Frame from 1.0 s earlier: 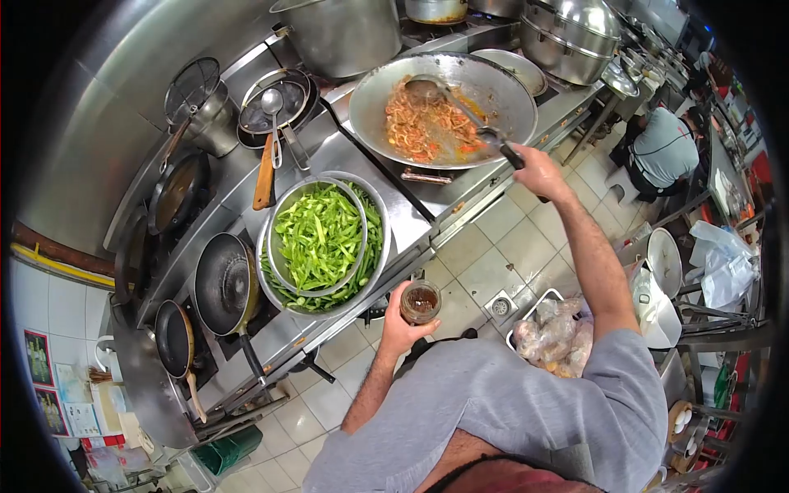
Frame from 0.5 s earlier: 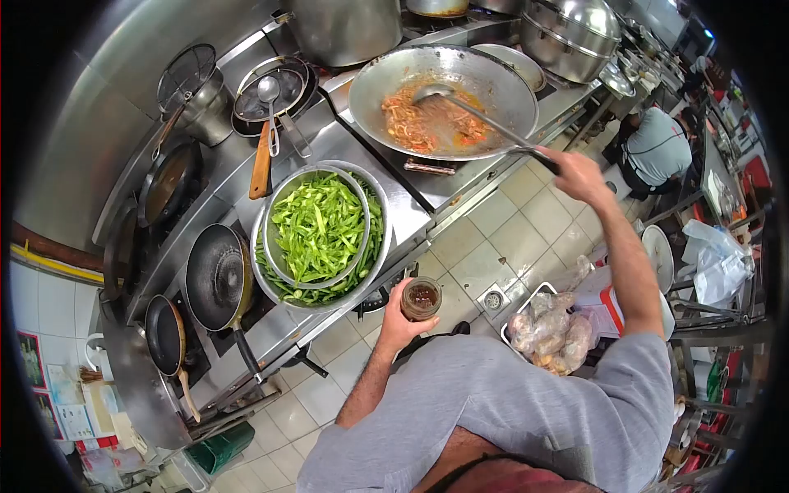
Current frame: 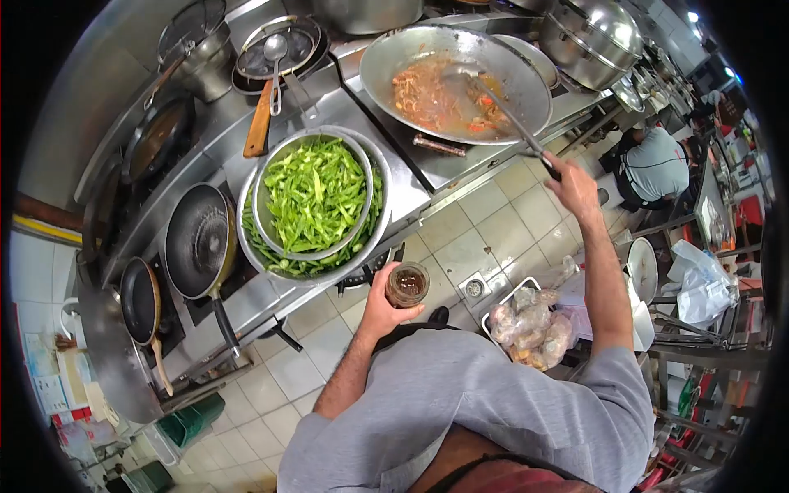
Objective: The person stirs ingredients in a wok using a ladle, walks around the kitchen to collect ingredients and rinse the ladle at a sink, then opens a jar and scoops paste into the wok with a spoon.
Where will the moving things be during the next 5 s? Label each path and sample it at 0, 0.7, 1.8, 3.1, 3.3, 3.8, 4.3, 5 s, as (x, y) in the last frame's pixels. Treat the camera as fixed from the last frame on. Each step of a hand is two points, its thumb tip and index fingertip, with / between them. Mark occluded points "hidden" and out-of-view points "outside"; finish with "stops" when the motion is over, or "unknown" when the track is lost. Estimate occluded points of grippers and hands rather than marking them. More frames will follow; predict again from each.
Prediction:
glass jar of brown paste: (407, 285) (368, 342) (370, 344) (416, 180) (430, 143) (417, 72) (425, 61) (409, 64)
metal spoon: hidden (480, 191) (472, 180) (483, 155) (472, 143) (448, 72) (461, 56) (484, 35)
left hand: (419, 307)/(396, 264) (388, 347)/(358, 328) (389, 346)/(359, 333) (440, 201)/(399, 159) (444, 165)/(419, 120) (421, 97)/(407, 60) (425, 81)/(411, 50) (421, 83)/(401, 51)
right hand: (563, 179)/(553, 155) (467, 185)/(469, 181) (462, 176)/(460, 175) (551, 180)/(528, 156) (506, 147)/(499, 130) (464, 73)/(457, 70) (476, 56)/(470, 56) (505, 48)/(493, 37)

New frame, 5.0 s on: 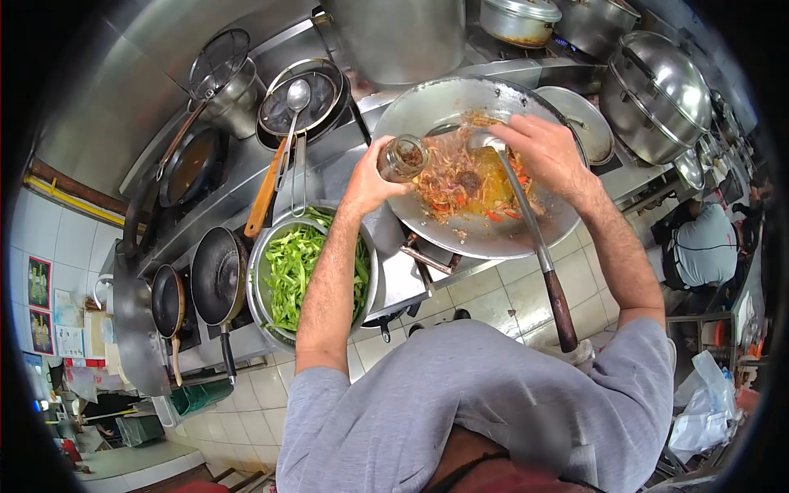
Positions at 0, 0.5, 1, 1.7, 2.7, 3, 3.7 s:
glass jar of brown paste: (402, 159) (430, 158) (417, 154) (397, 146) (500, 427) outside outside
metal spoon: (491, 131) (467, 150) (459, 142) (496, 147) (512, 491) outside outside
left hand: (412, 186)/(397, 141) (423, 183)/(423, 141) (412, 177)/(409, 138) (414, 173)/(384, 136) (487, 449)/(520, 414) outside outside
right hand: (517, 149)/(501, 135) (501, 152)/(476, 146) (501, 148)/(480, 142) (525, 161)/(511, 152) outside outside outside

